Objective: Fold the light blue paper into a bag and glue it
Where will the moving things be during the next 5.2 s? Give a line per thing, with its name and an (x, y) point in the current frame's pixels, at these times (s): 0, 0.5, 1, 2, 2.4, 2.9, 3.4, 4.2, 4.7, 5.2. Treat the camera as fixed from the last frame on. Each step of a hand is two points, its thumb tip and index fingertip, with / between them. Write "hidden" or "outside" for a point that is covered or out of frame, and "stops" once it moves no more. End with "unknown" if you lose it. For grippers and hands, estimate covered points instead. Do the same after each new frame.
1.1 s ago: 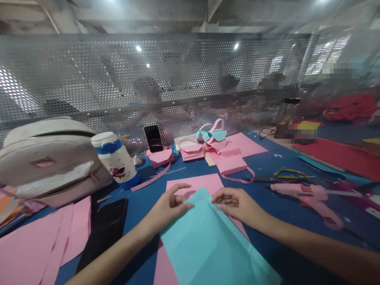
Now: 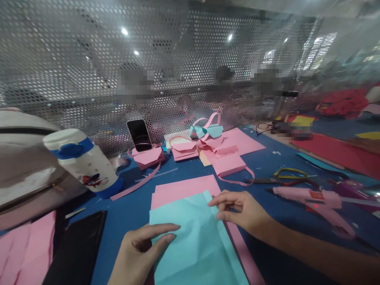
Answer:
light blue paper sheet: (195, 245) (196, 251) (196, 258) (198, 259) (197, 262) (197, 263) (198, 265) (195, 260) (196, 262) (196, 264)
right hand: (214, 216)/(207, 207) (213, 219)/(208, 209) (212, 218)/(211, 213) (214, 223)/(209, 216) (213, 224)/(208, 212) (214, 220)/(214, 217) (213, 215)/(215, 217) (213, 219)/(210, 210) (213, 217)/(214, 217) (213, 215)/(215, 216)

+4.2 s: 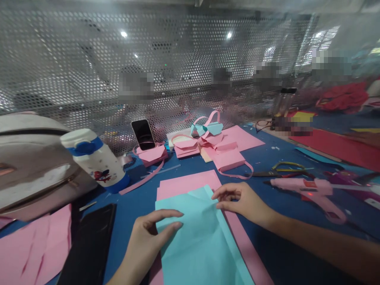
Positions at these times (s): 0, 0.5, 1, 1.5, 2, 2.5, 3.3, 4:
right hand: (214, 207)/(211, 199) (214, 205)/(215, 206) (213, 204)/(216, 205) (214, 209)/(213, 205) (214, 205)/(213, 200) (212, 207)/(215, 204) (213, 209)/(215, 210) (212, 212)/(214, 212)

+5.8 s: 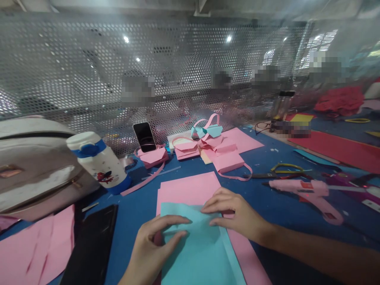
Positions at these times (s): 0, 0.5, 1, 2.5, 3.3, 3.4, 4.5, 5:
light blue paper sheet: (198, 248) (195, 238) (198, 240) (186, 206) (179, 211) (179, 212) (183, 217) (183, 218)
left hand: (185, 227)/(188, 222) (177, 219)/(180, 212) (180, 218)/(180, 213) (163, 216)/(156, 198) (163, 221)/(160, 212) (163, 221)/(162, 215) (163, 223)/(162, 226) (159, 219)/(158, 229)
right hand: (207, 226)/(200, 212) (210, 207)/(217, 197) (212, 210)/(206, 202) (217, 205)/(213, 188) (218, 195)/(211, 176) (219, 195)/(211, 176) (222, 192)/(215, 188) (219, 199)/(221, 204)

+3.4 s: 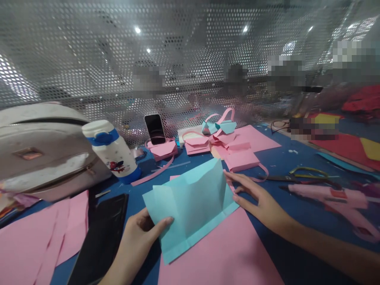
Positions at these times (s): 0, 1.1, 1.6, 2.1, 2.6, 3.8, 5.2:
light blue paper sheet: (190, 207) (195, 213) (195, 215) (193, 215) (196, 205) (195, 219) (196, 228)
left hand: (175, 216)/(172, 209) (174, 217)/(172, 219) (171, 213)/(169, 223) (161, 205)/(155, 227) (159, 203)/(163, 194) (161, 204)/(160, 218) (166, 207)/(165, 217)
right hand: (233, 194)/(225, 174) (237, 192)/(230, 186) (234, 199)/(235, 204) (230, 214)/(232, 217) (232, 197)/(230, 201) (250, 206)/(239, 207) (239, 193)/(231, 178)

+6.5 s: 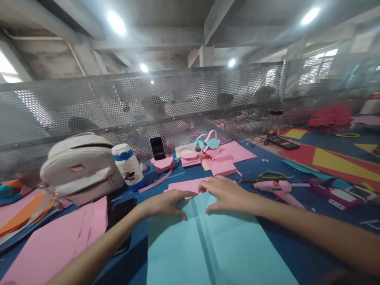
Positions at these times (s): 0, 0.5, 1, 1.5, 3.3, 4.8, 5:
light blue paper sheet: (208, 247) (210, 254) (209, 251) (209, 254) (206, 245) (212, 254) (214, 257)
left hand: (186, 220)/(198, 195) (196, 213)/(192, 208) (194, 213)/(191, 207) (183, 216)/(190, 216) (171, 272)/(171, 234) outside/(212, 243) outside/(213, 246)
right hand: (206, 211)/(200, 194) (205, 214)/(200, 207) (204, 216)/(199, 207) (208, 209)/(205, 212) (234, 218)/(234, 201) (159, 252)/(146, 237) (176, 243)/(161, 230)

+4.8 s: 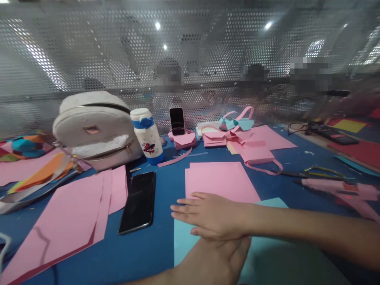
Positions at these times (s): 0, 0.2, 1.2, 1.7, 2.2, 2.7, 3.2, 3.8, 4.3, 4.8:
light blue paper sheet: (258, 253) (261, 258) (255, 256) (220, 183) (260, 231) (250, 232) (235, 222) (243, 228) (253, 236) (253, 228)
left hand: outside/(251, 237) outside/(251, 240) (225, 238)/(219, 218) (209, 180)/(198, 169) (279, 280)/(282, 246) (210, 204)/(206, 199) (203, 202)/(211, 200) (220, 218)/(256, 202) (263, 281)/(252, 214) (238, 251)/(258, 232)
right hand: (189, 236)/(172, 216) (211, 232)/(190, 212) (267, 230)/(248, 198) (280, 190)/(266, 158) (266, 206)/(246, 187) (264, 199)/(247, 187) (259, 229)/(240, 214) (253, 246)/(237, 220) (264, 243)/(245, 219) (259, 237)/(240, 206)

